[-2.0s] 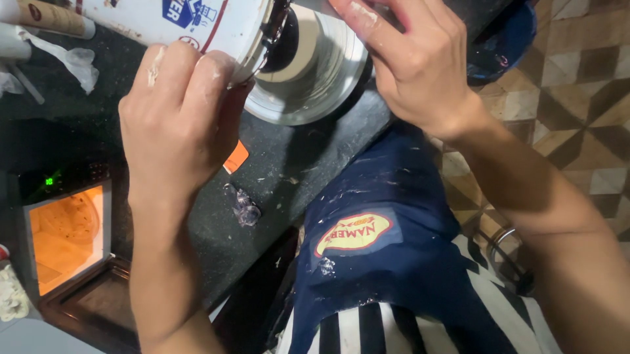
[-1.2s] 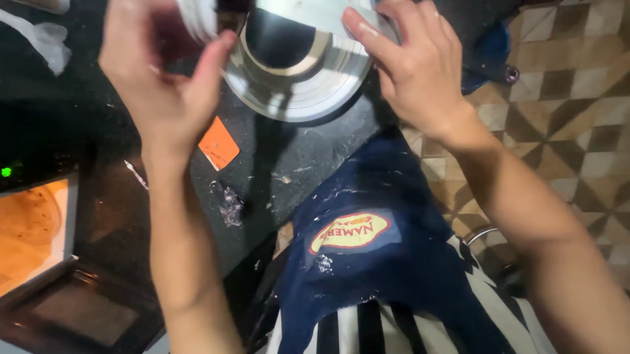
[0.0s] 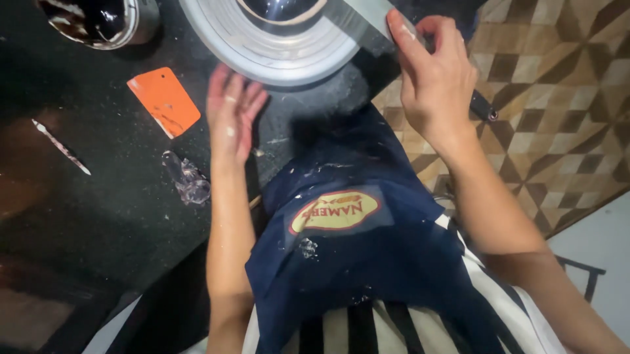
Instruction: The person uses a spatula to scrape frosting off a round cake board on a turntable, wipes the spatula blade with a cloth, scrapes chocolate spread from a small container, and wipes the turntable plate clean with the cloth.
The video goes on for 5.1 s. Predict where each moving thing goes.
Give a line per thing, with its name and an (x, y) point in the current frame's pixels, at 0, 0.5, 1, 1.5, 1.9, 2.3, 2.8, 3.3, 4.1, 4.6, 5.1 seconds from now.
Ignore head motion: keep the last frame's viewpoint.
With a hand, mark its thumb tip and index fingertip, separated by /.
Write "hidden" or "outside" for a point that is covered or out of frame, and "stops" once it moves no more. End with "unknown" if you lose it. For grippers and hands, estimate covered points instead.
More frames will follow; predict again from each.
long metal spatula with black handle: (384, 25) (375, 28) (374, 36) (372, 41) (369, 43) (367, 43) (367, 47) (366, 46) (360, 47) stops
white round turntable: (274, 37) (270, 38) (272, 43) (274, 48) (271, 49) stops
left hand: (238, 80)/(234, 64) (243, 77)/(233, 66) (273, 99)/(268, 87) (257, 82)/(244, 71) (257, 86)/(254, 81) (262, 95)/(268, 94) (277, 106)/(277, 95) (258, 92)/(246, 77) (256, 89)/(243, 75) (272, 108)/(271, 98) (268, 109)/(263, 93)
right hand: (408, 58)/(393, 21) (404, 58)/(389, 27) (404, 61)/(389, 33) (399, 65)/(386, 38) (397, 71)/(383, 39) (395, 70)/(383, 40) (394, 71)/(383, 43) (392, 71)/(381, 44) (387, 73)/(375, 46) stops

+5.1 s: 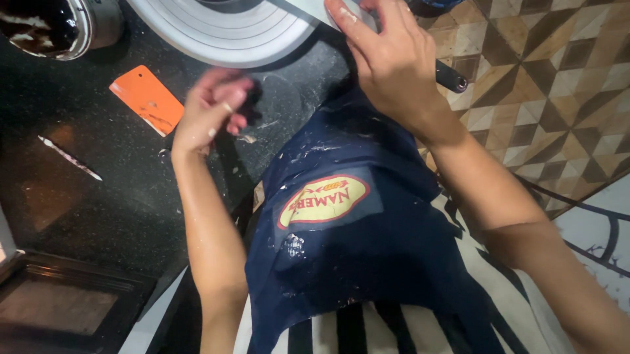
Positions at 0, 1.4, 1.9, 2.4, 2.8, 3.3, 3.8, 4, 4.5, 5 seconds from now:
long metal spatula with black handle: (317, 12) (281, 16) outside (193, 1) outside (253, 9) outside stops
orange plastic scraper: (147, 99) (147, 99) (147, 99) (147, 99) (147, 99) (147, 99) (113, 43) (164, 66) (256, 94) (224, 83)
crumpled purple-grey cloth: (165, 157) (165, 157) (165, 157) (146, 130) (158, 124) (158, 124) (172, 176) (170, 193) (177, 154) (280, 118)
white round turntable: (224, 27) (212, 15) outside stops
left hand: (239, 92)/(233, 74) (238, 80)/(222, 51) (202, 104)/(172, 83) (194, 142)/(160, 123) (205, 138)/(172, 120) (197, 133)/(178, 125) (162, 185)/(168, 179) (141, 198)/(155, 187) (158, 151)/(158, 163) (246, 113)/(249, 104)
right hand: (353, 36)/(333, 7) (320, 53)/(291, 19) (128, 17)/outside (212, 50)/(163, 24) (161, 4)/outside (260, 32)/(256, 15) (146, 57)/outside (200, 85)/(169, 34) (283, 112)/(279, 63) (296, 87)/(288, 90)

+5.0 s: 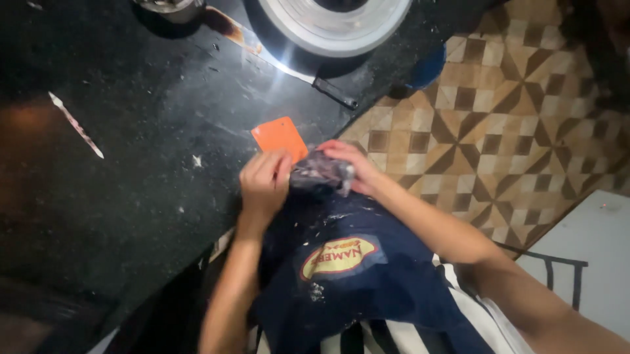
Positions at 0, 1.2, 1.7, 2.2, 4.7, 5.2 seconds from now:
orange plastic scraper: (280, 140) (233, 184) (239, 194) (221, 191) (381, 83) (349, 67)
crumpled purple-grey cloth: (321, 173) (193, 173) hidden hidden (291, 175) (291, 175)
white round turntable: (335, 24) (335, 24) (335, 24) (335, 24) (302, 81) (282, 89)
round chocolate-topped cake: (342, 4) (342, 4) (342, 4) (342, 4) (305, 56) (287, 51)
left hand: (294, 166)/(297, 159) (249, 186)/(249, 185) (243, 195)/(249, 192) (229, 207)/(240, 196) (271, 102)/(261, 95) (239, 115)/(231, 108)
right hand: (328, 150)/(318, 151) (220, 200)/(216, 194) unknown

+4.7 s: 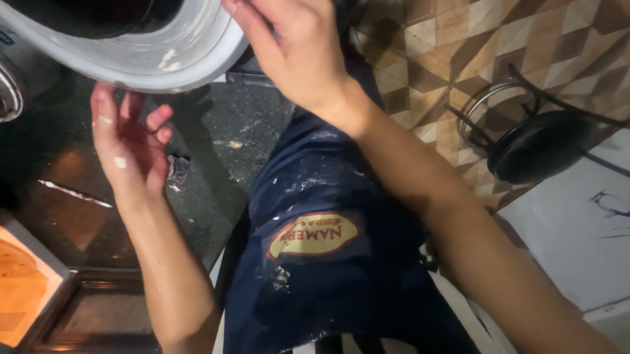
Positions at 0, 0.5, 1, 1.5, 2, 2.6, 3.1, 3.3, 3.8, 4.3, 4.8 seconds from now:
orange plastic scraper: (228, 4) (149, 7) (146, 9) (143, 13) (141, 13) (131, 10) (134, 8) (131, 5) (132, 8) (133, 11) (129, 14)
white round turntable: (138, 44) (121, 67) (121, 67) (127, 70) (124, 69) (118, 69) (110, 67) (114, 65) (120, 67) stops
round chocolate-topped cake: (89, 14) (50, 23) (50, 26) (58, 30) (55, 31) (46, 29) (41, 28) (44, 24) (51, 28) (55, 31) (53, 34)
left hand: (108, 97)/(119, 79) (85, 126)/(97, 108) (95, 131)/(108, 121) (95, 120)/(121, 116) (117, 128)/(143, 119) (116, 122)/(137, 100) (85, 115)/(108, 94) (114, 119)/(137, 109) (141, 127)/(160, 106) (134, 121)/(154, 105) (123, 118)/(134, 97)
right hand: (227, 3)/outside (213, 48)/(197, 3) (216, 59)/(202, 12) (214, 64)/(203, 17) (214, 64)/(201, 18) (208, 65)/(196, 21) (209, 66)/(198, 22) (208, 65)/(197, 21) (208, 65)/(196, 20) (208, 65)/(195, 22) (205, 70)/(193, 24)

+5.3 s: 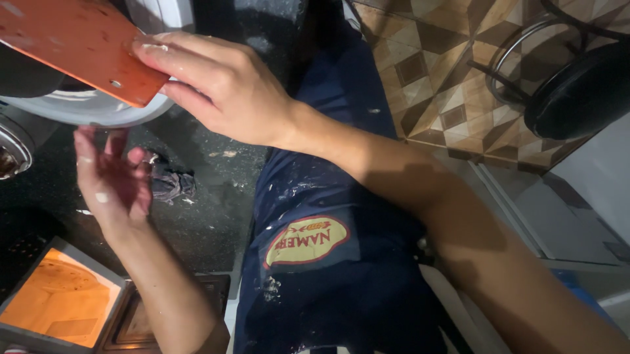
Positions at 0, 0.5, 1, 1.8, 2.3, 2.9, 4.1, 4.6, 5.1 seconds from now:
white tub of chocolate spread: (18, 142) (18, 142) (18, 142) (18, 142) (18, 142) outside (23, 67) stops
long metal spatula with black handle: hidden hidden hidden outside outside outside (66, 226) (206, 191) (301, 30)
orange plastic scraper: (76, 46) (77, 49) (70, 48) outside (121, 3) (67, 84) (158, 140) stops
crumpled purple-grey cloth: (173, 184) (173, 184) (173, 184) (173, 184) (173, 184) (173, 184) (144, 193) (145, 192) (210, 91)
white round turntable: (91, 99) (90, 103) (81, 103) (89, 50) outside stops
round chocolate-topped cake: (25, 75) (28, 77) (20, 77) (58, 13) outside stops
left hand: (82, 139)/(102, 117) (88, 138)/(106, 122) (88, 137)/(104, 120) (135, 112)/(139, 93) (132, 118)/(136, 101) outside (139, 211)/(132, 206) (153, 182)/(140, 172) (172, 97)/(165, 85)
right hand: (168, 88)/(140, 47) (169, 91)/(139, 50) (164, 90)/(134, 48) (273, 37)/(258, 15) (107, 69)/(93, 39) (69, 96)/(15, 93) (165, 197)/(168, 191) (268, 178)/(270, 170) (385, 65)/(365, 11)

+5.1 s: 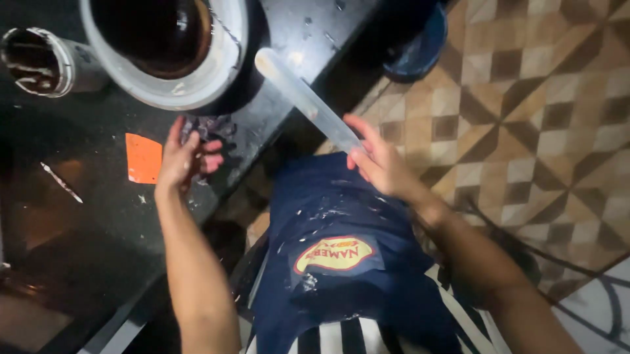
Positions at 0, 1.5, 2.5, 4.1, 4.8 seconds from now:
long metal spatula with black handle: (323, 116) (239, 63) outside (212, 50) (214, 38)
crumpled purple-grey cloth: (209, 133) (220, 128) (196, 145) (196, 145) hidden
shiny rectangular scraper sheet: hidden hidden hidden (210, 223) (223, 115)
left hand: (186, 126)/(180, 116) (237, 112)/(237, 108) (231, 324)/(226, 333) (179, 253)/(186, 236) (180, 133)/(202, 115)
right hand: (354, 152)/(349, 120) (278, 71)/(280, 46) outside (257, 50)/(261, 53) (255, 39)/(260, 43)

